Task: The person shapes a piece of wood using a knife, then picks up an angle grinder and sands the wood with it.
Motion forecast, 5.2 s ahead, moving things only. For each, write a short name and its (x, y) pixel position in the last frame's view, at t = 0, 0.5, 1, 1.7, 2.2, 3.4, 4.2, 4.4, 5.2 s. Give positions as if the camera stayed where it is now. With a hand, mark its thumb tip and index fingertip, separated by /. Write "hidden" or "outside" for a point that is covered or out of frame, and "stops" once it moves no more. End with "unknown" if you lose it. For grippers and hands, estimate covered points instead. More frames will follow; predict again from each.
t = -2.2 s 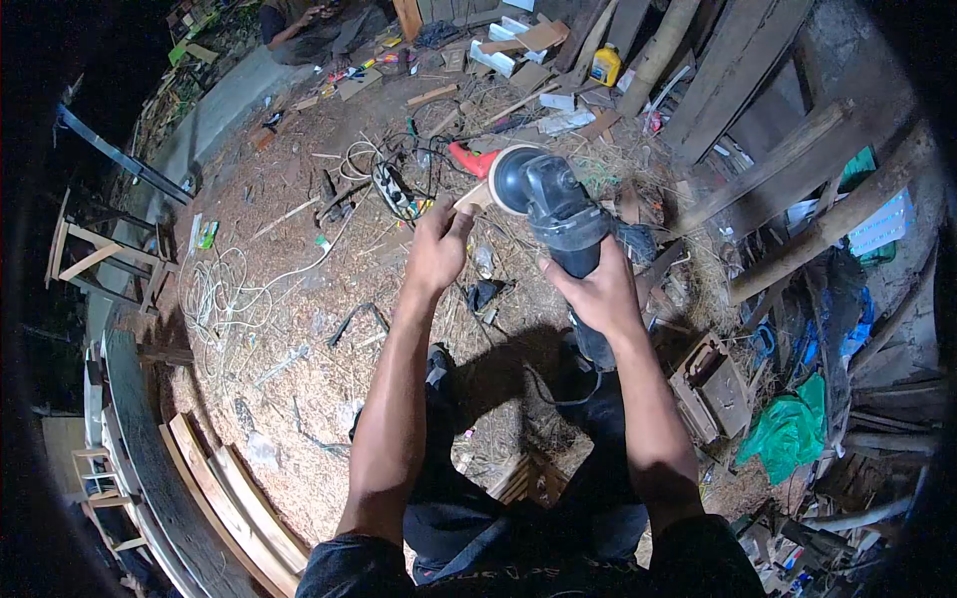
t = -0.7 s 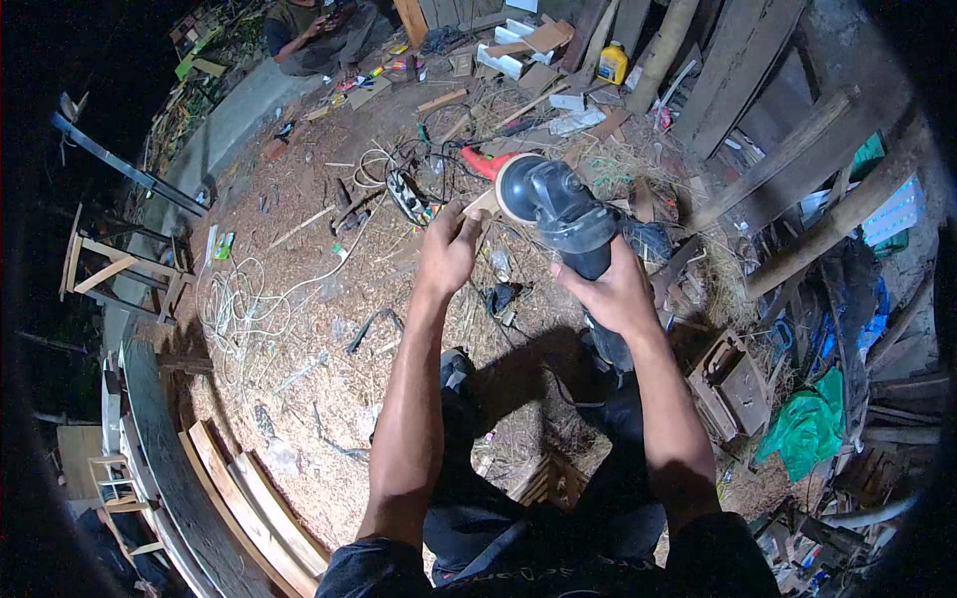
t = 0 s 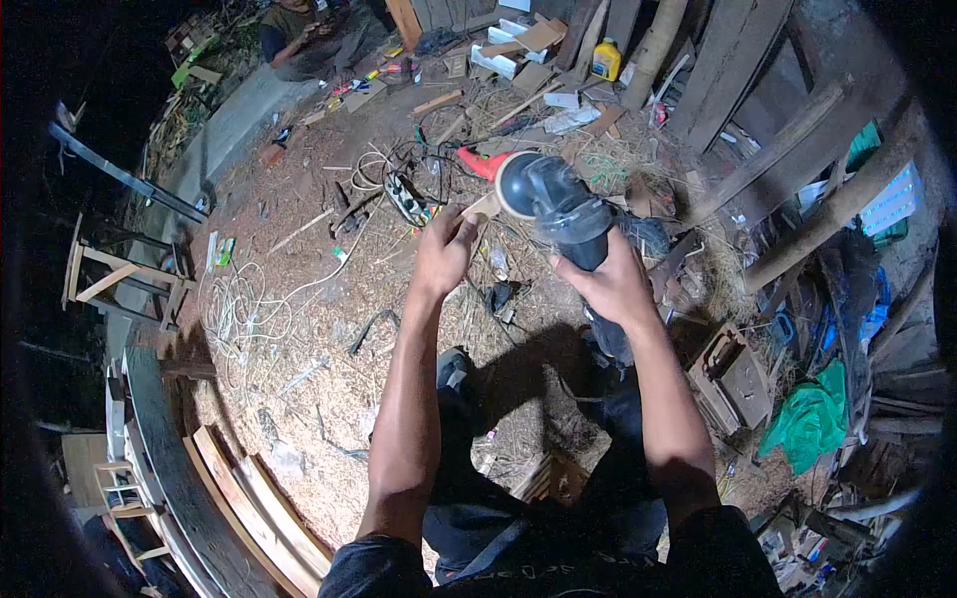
black and grey angle grinder: (576, 235) (577, 235) (582, 234) (582, 233) (626, 235) (612, 231) (610, 235) (600, 245) (607, 247)
small carved pale wood piece: (480, 209) (480, 205) (483, 206) (481, 212) (482, 185) (450, 166) (460, 176) (477, 179) (475, 184)
left hand: (476, 221)/(472, 216) (471, 208)/(474, 212) (462, 203)/(476, 213) (435, 189)/(469, 232) (454, 200)/(457, 203) (445, 182)/(460, 171) (462, 191)/(464, 181) (476, 197)/(477, 188) (487, 206)/(444, 161)
right hand: (558, 260)/(575, 227) (559, 265)/(576, 226) (561, 262)/(576, 228) (561, 261)/(579, 225) (604, 241)/(619, 224) (592, 243)/(608, 227) (586, 252)/(602, 233) (573, 264)/(589, 244) (583, 262)/(599, 245)

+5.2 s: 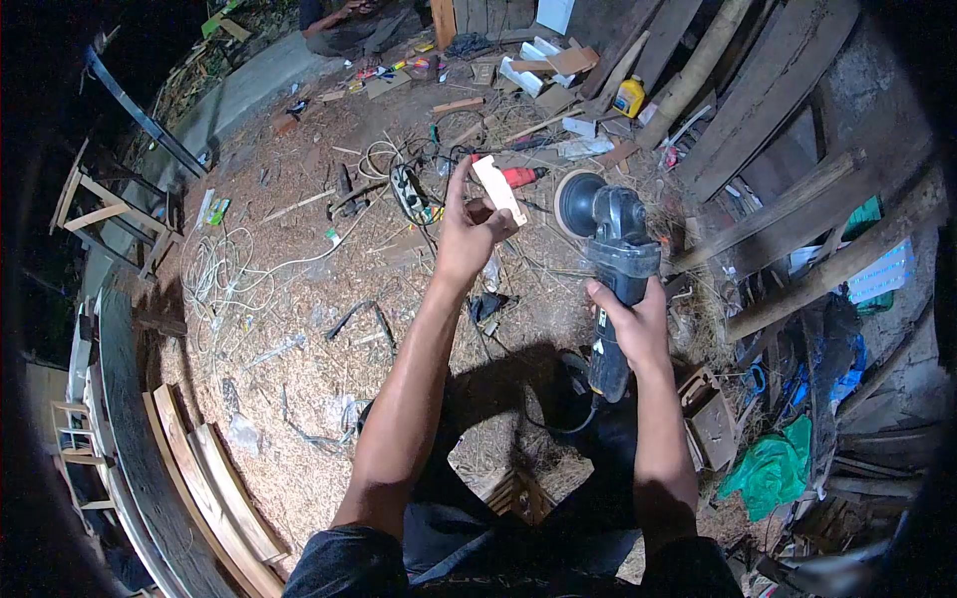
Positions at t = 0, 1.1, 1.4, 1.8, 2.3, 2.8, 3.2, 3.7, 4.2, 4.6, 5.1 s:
black and grey angle grinder: (618, 275) (620, 269) (634, 268) (642, 287) (652, 294) (622, 289) (562, 257) (527, 241) (502, 230) (480, 221) (459, 256)
small carved pale wood piece: (499, 191) (504, 209) (546, 242) (576, 283) (614, 338) (525, 242) (499, 231) (456, 222) (392, 212) (387, 204) (351, 218)
left hand: (508, 215)/(473, 162) (492, 200)/(485, 173) (548, 244)/(558, 240) (615, 371)/(629, 305) (622, 367)/(634, 315) (519, 217)/(539, 237) (483, 213)/(493, 200) (429, 201)/(443, 197) (375, 207)/(389, 196) (361, 189)/(389, 181) (332, 207)/(353, 198)
right hand: (593, 285)/(610, 272) (596, 277)/(610, 265) (628, 243)/(627, 248) (651, 247)/(642, 258) (651, 255)/(643, 267) (630, 242)/(625, 260) (572, 211)/(562, 236) (526, 206)/(523, 222) (487, 218)/(499, 220) (468, 220)/(479, 213) (450, 262)/(452, 271)

